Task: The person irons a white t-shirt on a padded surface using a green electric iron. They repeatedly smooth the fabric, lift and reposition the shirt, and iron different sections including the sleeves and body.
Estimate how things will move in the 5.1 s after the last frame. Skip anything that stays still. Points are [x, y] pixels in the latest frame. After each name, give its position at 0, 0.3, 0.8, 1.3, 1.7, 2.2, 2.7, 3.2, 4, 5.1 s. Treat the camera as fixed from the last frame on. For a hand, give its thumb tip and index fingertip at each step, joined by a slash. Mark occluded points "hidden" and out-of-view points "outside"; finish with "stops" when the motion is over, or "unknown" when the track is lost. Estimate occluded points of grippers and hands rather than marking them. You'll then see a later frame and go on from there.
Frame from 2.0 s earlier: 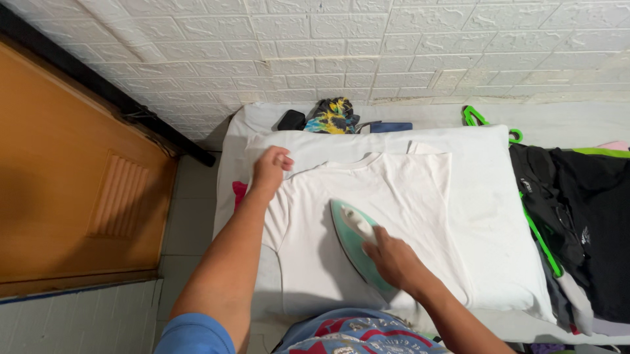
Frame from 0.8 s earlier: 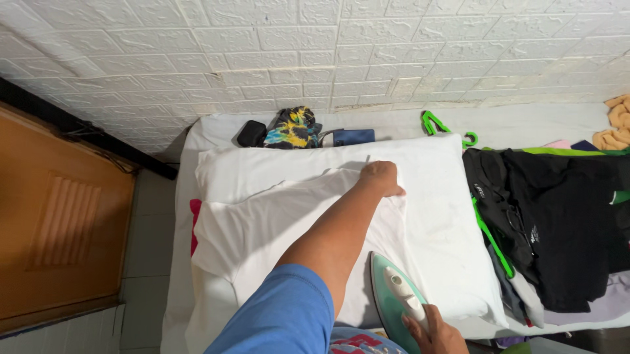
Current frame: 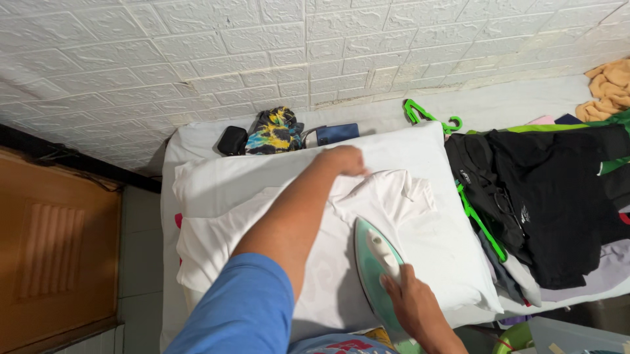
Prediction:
green electric iron: [382, 269] [390, 276] [382, 268] [378, 260] [354, 215] [357, 237] [364, 246] [358, 218] [356, 241] [393, 280]
white t-shirt: [320, 251] [316, 244] [316, 250] [313, 254] [306, 247] [306, 247] [306, 247] [306, 247] [313, 248] [312, 258]
left hand: [365, 174]/[354, 170] [349, 167]/[343, 159] [334, 178]/[332, 159] [325, 166]/[327, 156] [295, 164]/[287, 160] [297, 164]/[292, 151] [250, 140]/[243, 136] [228, 186]/[223, 186] [256, 194]/[251, 192] [257, 209]/[246, 198]
right hand: [385, 278]/[402, 281] [393, 287]/[409, 287] [385, 278]/[407, 281] [381, 269]/[392, 251] [355, 212]/[368, 204] [359, 238]/[373, 235] [366, 251]/[381, 240] [363, 213]/[377, 198] [362, 239]/[373, 225] [396, 283]/[411, 272]

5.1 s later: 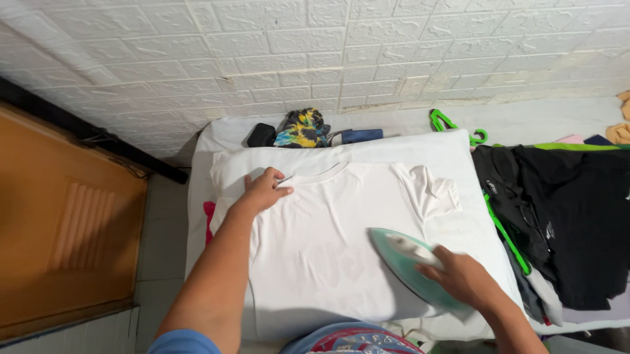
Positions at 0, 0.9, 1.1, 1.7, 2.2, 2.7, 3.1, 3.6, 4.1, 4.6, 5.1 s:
green electric iron: [416, 265] [342, 203] [320, 218] [309, 257] [392, 278] [287, 295] [375, 293] [407, 243] [403, 226] [506, 300] [496, 248]
left hand: [290, 191]/[280, 180] [249, 193]/[252, 192] [248, 192]/[250, 191] [248, 195]/[249, 190] [232, 249]/[217, 254] [213, 252]/[207, 257] [298, 272]/[301, 250] [335, 285]/[329, 254] [334, 286]/[331, 254] stops
right hand: [420, 267]/[435, 260] [340, 202]/[342, 179] [322, 219]/[327, 204] [306, 258]/[319, 242] [392, 282]/[399, 252] [284, 305]/[291, 280] [377, 297]/[389, 277] [408, 233]/[423, 238] [410, 222]/[421, 225] [514, 305]/[519, 303] [475, 268]/[492, 258]

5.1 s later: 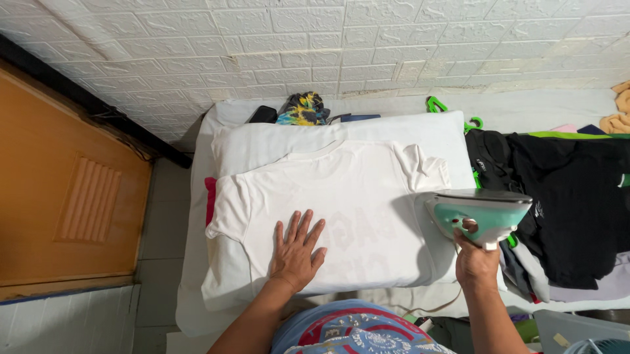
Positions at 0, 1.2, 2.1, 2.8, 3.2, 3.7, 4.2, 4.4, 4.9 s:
green electric iron: [476, 215] [483, 212] [483, 212] [483, 212] [483, 212] [482, 216] [431, 214] [379, 235] [379, 196]
white t-shirt: [333, 216] [324, 230] [317, 187] [322, 187] [326, 194] stops
left hand: [324, 249]/[321, 220] [228, 199]/[261, 204] [249, 141]/[241, 114] [255, 219]/[243, 212] [248, 240]/[235, 230] [310, 263]/[311, 231] [322, 242]/[320, 211] [325, 235]/[318, 205] [322, 242]/[317, 210]
right hand: [456, 234]/[472, 225] [413, 189]/[401, 191] [393, 163]/[386, 146] [402, 252]/[421, 240] [428, 255]/[440, 261] [461, 248]/[486, 244] [442, 228]/[450, 232] [389, 238]/[405, 241] [384, 197]/[392, 200]

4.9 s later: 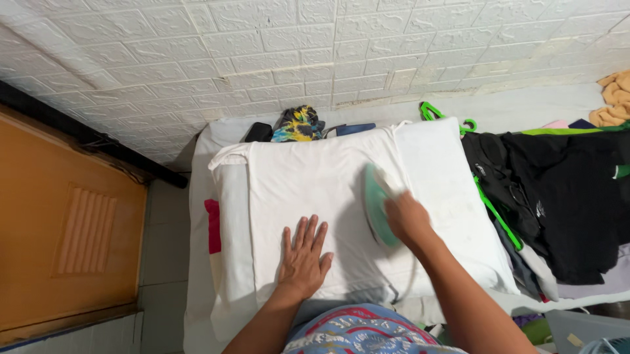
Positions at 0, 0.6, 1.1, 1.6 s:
green electric iron: [384, 205] [392, 169] [391, 260] [361, 205]
left hand: [331, 255]/[323, 224] [332, 254]/[323, 222] [331, 257]/[321, 224] [323, 249]/[309, 219]
right hand: [389, 205]/[397, 207] [395, 156]/[411, 163] [394, 261]/[414, 260] [366, 202]/[381, 196]

